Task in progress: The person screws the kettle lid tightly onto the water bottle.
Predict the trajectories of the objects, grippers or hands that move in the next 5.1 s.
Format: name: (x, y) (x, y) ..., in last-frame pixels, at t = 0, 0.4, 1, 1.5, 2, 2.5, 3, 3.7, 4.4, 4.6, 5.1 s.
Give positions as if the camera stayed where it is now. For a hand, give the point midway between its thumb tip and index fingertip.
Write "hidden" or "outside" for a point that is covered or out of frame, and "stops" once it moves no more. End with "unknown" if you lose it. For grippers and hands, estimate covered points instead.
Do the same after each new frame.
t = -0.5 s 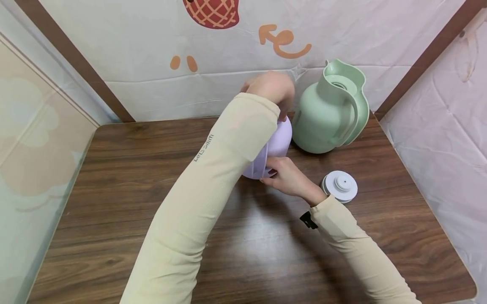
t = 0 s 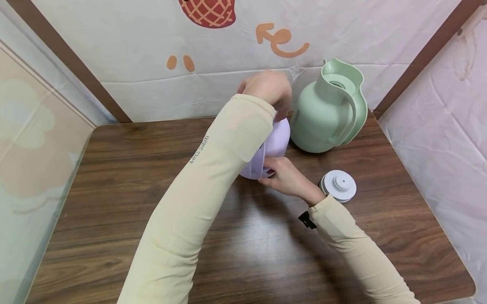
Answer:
purple thermos jug: (268, 145) (267, 145) (264, 144) (263, 144) (261, 145) (261, 140) stops
purple jug lid: hidden hidden (272, 109) (270, 107) (268, 106) (269, 100) (266, 102) (263, 101) (256, 101) stops
left hand: (268, 111) (266, 112) (262, 114) (259, 114) (256, 113) (256, 108) (254, 112) (252, 109) (220, 135) (222, 152) (247, 179)
right hand: (248, 175) (248, 174) (250, 175) (250, 175) (250, 175) (251, 173) (249, 175) (248, 176) (251, 178) (256, 177) (267, 178)

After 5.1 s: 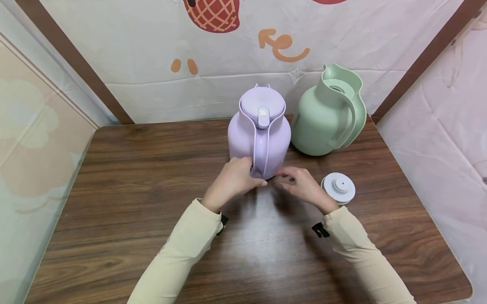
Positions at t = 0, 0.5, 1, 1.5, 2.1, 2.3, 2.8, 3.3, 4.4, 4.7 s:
purple thermos jug: (259, 141) (260, 140) (258, 142) (255, 142) (233, 139) (225, 136) (202, 132) (186, 127) (168, 116) (166, 114)
left hand: (250, 179) (254, 175) (242, 177) (233, 177) (214, 173) (206, 171) (184, 166) (167, 161) (147, 144) (144, 141)
right hand: (268, 179) (270, 173) (269, 175) (270, 179) (269, 187) (267, 190) (264, 195) (258, 196) stops

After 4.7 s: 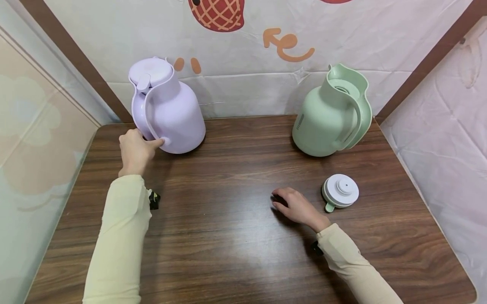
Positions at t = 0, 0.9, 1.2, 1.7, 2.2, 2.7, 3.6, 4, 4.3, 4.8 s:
left hand: (146, 140) (156, 149) (176, 160) (201, 185) (217, 203) (220, 209) stops
right hand: (262, 198) (263, 200) (264, 199) (276, 190) (306, 177) (332, 165) (341, 144) (339, 137) (338, 139) (336, 142)

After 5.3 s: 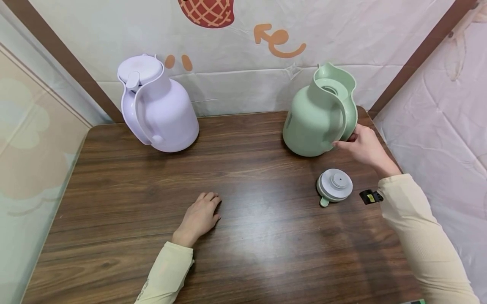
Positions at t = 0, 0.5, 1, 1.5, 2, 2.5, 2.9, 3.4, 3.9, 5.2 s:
green thermos jug: (317, 116) (308, 120) (289, 124) (269, 129) (259, 131) (256, 131) stops
right hand: (326, 140) (316, 145) (295, 150) (275, 155) (261, 157) (255, 158) (252, 159) (252, 160) (253, 161) (314, 177)

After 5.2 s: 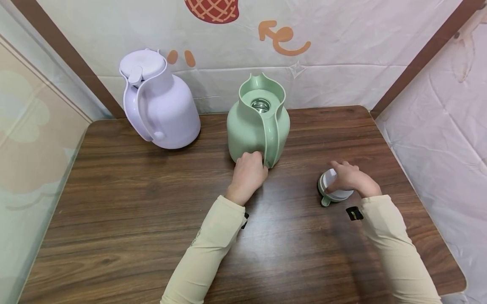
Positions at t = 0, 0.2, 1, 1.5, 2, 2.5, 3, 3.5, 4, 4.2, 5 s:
green and white jug lid: (336, 185) (335, 185) (334, 184) (332, 177) (330, 168) (332, 157) (338, 144) (340, 118) (335, 93) (329, 81) (294, 64)
right hand: (317, 177) (319, 180) (319, 180) (320, 173) (320, 165) (323, 155) (330, 140) (333, 112) (330, 87) (326, 77) (292, 67)

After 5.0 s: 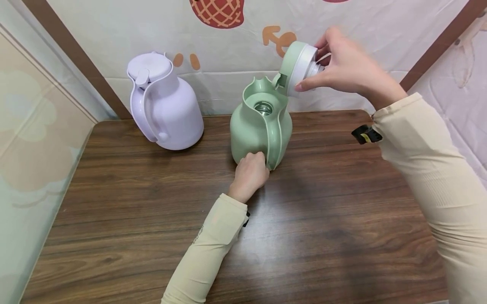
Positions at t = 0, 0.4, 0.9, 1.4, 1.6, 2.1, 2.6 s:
green and white jug lid: (298, 68) (278, 73) (266, 79) (262, 83) (263, 84) (267, 89) (268, 90)
right hand: (295, 71) (274, 77) (263, 81) (260, 86) (261, 88) (266, 93) (267, 93)

